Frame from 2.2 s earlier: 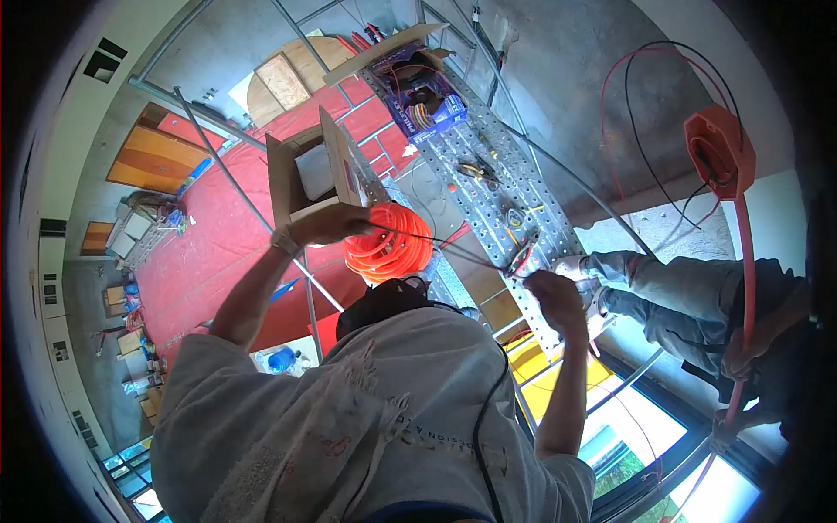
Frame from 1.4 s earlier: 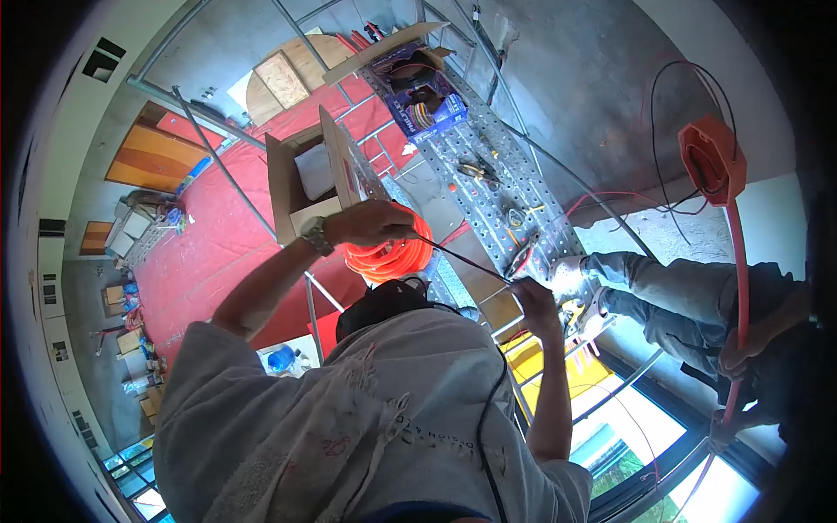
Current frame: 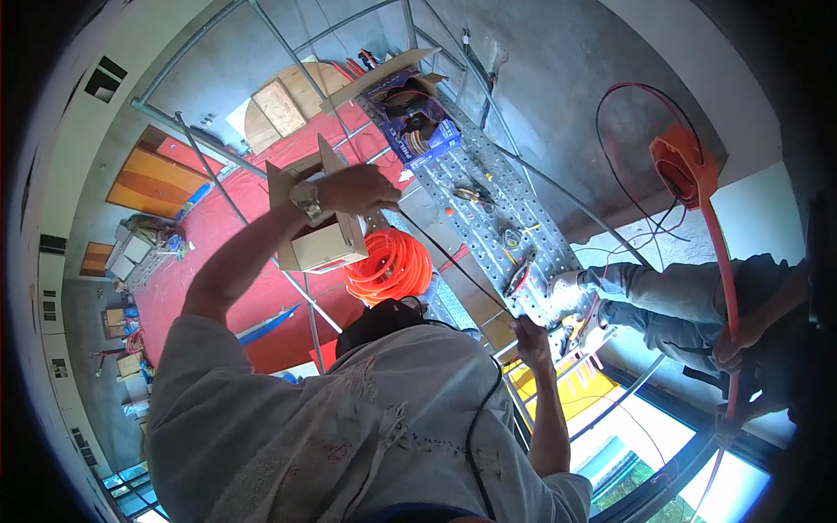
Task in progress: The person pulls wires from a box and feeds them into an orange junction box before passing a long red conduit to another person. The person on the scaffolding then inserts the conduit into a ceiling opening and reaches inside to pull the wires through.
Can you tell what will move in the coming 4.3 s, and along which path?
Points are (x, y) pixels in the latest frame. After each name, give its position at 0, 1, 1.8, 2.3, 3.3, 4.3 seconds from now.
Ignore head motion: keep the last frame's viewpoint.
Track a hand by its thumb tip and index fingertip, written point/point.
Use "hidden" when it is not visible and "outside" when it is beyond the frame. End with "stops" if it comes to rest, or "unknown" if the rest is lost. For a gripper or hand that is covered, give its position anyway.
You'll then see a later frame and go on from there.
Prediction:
red and black wires: (452, 261) (450, 271) (492, 278) (473, 274) (522, 225) (623, 171)
left hand: (389, 207)/(386, 201) (371, 205)/(371, 201) (480, 267)/(490, 260) (426, 185)/(440, 199) (490, 231)/(487, 253) (654, 124)/(659, 117)
right hand: (516, 321)/(516, 325) (530, 342)/(525, 346) (497, 282)/(488, 286) (500, 318)/(500, 317) (524, 277)/(544, 240) (636, 275)/(630, 252)

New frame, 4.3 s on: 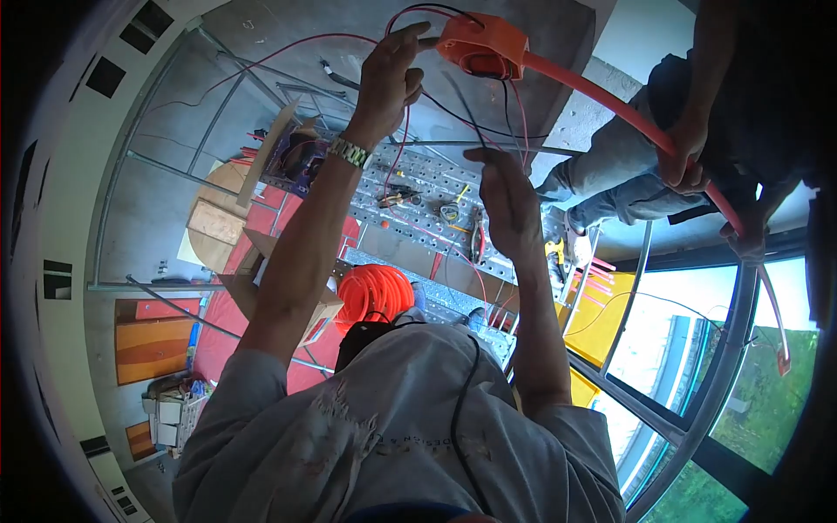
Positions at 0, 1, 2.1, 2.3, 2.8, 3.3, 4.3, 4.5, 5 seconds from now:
red and black wires: (425, 94) (377, 87) (405, 71) (377, 101) (387, 86) (406, 71) (419, 74) (441, 100) (389, 74)
orange junction box with red conduit: (484, 47) (474, 64) (486, 90) (485, 89) (482, 88) (489, 82) stops
left hand: (413, 36)/(426, 26) (380, 67)/(379, 75) (214, 259)/(221, 257) (267, 191)/(284, 181) (430, 87)/(438, 79) (215, 218)/(214, 215) (381, 86)/(405, 96) (444, 60)/(450, 75) (262, 176)/(259, 174)
right hand: (488, 169)/(472, 154) (464, 106)/(466, 84) (536, 90)/(541, 90) (533, 89)/(535, 90) (532, 86)/(533, 87) (539, 83)/(541, 82) (538, 78)/(539, 80) stops

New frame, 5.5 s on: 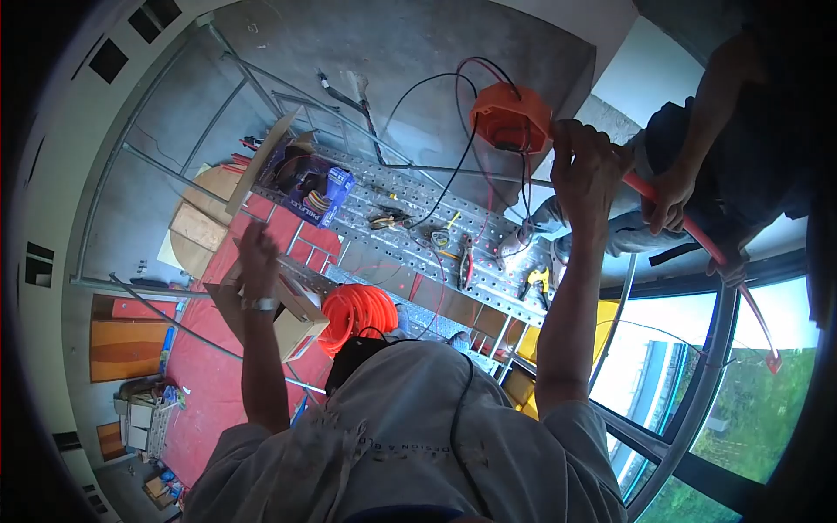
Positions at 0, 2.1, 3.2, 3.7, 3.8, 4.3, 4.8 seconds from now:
red and black wires: (432, 81) (351, 267) (469, 231) (474, 227) (474, 226) (493, 238) (468, 201)
left hand: (250, 226)/(258, 222) (262, 260)/(269, 266) (446, 225)/(468, 226) (489, 257)/(496, 259) (491, 279)/(492, 274) (500, 297)/(505, 282) (465, 206)/(484, 213)
right hand: (564, 125)/(561, 126) (526, 175)/(537, 157) (465, 318)/(457, 322) (492, 244)/(477, 245) (480, 252)/(474, 246) (511, 286)/(505, 292) (534, 369)/(531, 370)

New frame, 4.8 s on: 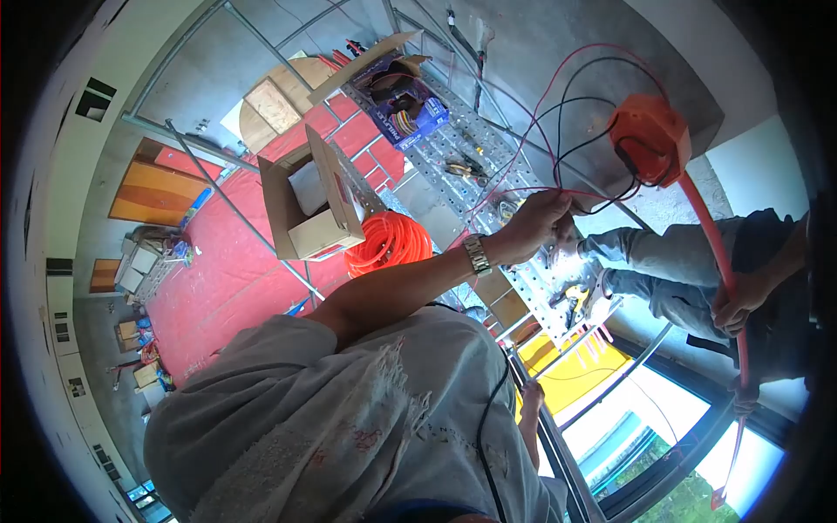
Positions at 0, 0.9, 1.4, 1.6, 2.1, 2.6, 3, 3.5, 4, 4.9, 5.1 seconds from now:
red and black wires: (557, 190) (545, 174) (555, 169) (548, 166) (577, 196) (584, 186) (557, 145) (572, 174) (572, 178) (563, 208) (566, 201)
left hand: (567, 193)/(580, 210) (572, 181)/(585, 201) (570, 173)/(579, 194) (562, 168)/(572, 192) (579, 189)/(583, 213) (588, 181)/(594, 203) (570, 140)/(577, 158) (578, 166)/(585, 194) (579, 173)/(586, 201) (565, 209)/(569, 230) (563, 197)/(568, 223)
right hand: (530, 378)/(528, 377) (526, 365)/(528, 356) (537, 322)/(535, 320) (518, 368)/(516, 364) (566, 251)/(573, 251) (556, 257)/(551, 252) (531, 383)/(533, 379) (572, 254)/(548, 254) (539, 356)/(542, 346) (563, 288)/(548, 271) (538, 298)/(530, 298)

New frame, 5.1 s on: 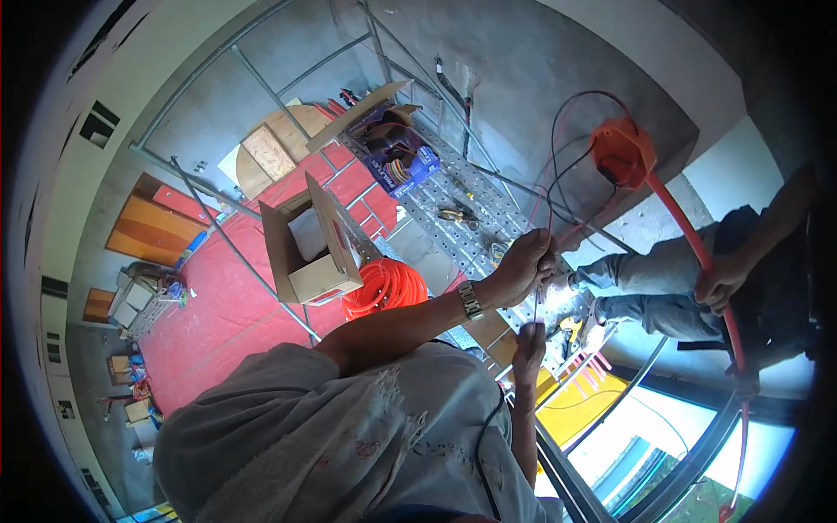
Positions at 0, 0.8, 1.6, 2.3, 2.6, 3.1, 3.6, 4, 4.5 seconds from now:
red and black wires: (549, 230) (548, 236) (543, 228) (547, 226) (564, 248) (570, 237) (575, 246) (569, 237) (578, 243)
left hand: (545, 225)/(551, 248) (544, 234)/(548, 255) (544, 222)/(550, 240) (555, 221)/(558, 239) (563, 244)/(566, 263) (565, 231)/(566, 251) (536, 312)/(543, 309) (558, 233)/(574, 234) (563, 255)/(568, 262)
right hand: (531, 323)/(524, 324) (519, 327)/(516, 332) (511, 378)/(507, 379) (501, 380)/(500, 376) (535, 323)/(529, 323) (499, 393)/(499, 388) (569, 264)/(565, 252) (527, 310)/(534, 290) (537, 344)/(533, 337)

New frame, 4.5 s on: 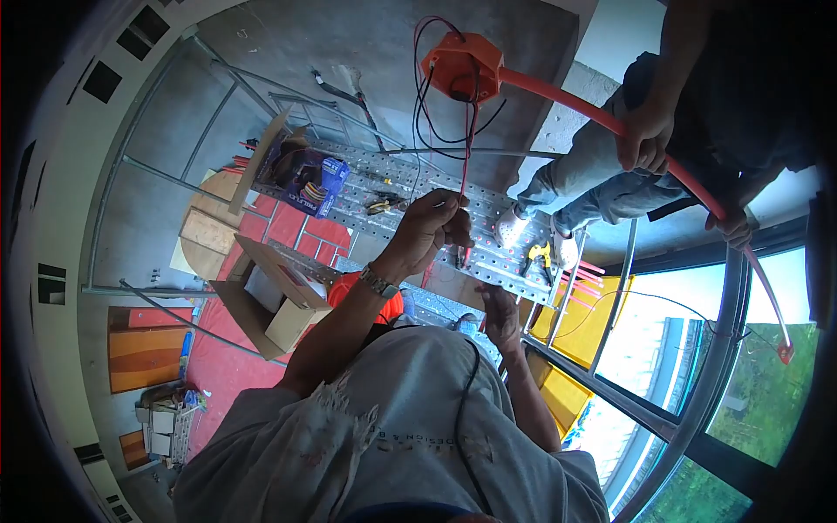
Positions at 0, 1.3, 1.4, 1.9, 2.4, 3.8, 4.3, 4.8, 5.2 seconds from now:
red and black wires: (462, 177) (458, 142) (457, 140) (439, 138) (437, 139) (425, 134) (460, 135) (466, 132) (426, 121)
left hand: (451, 195)/(463, 199) (426, 62)/(435, 46) (423, 61)/(434, 45) (417, 63)/(425, 45) (417, 62)/(426, 45) (425, 67)/(431, 49) (425, 66)/(431, 49) (427, 69)/(432, 50) (414, 58)/(415, 47)
right hand: (487, 290)/(480, 285) (521, 222)/(516, 206) (521, 207)/(516, 190) (504, 166)/(499, 151) (522, 197)/(518, 179) (416, 215)/(422, 185) (470, 207)/(477, 183) (475, 201)/(483, 175) (481, 152)/(481, 131)

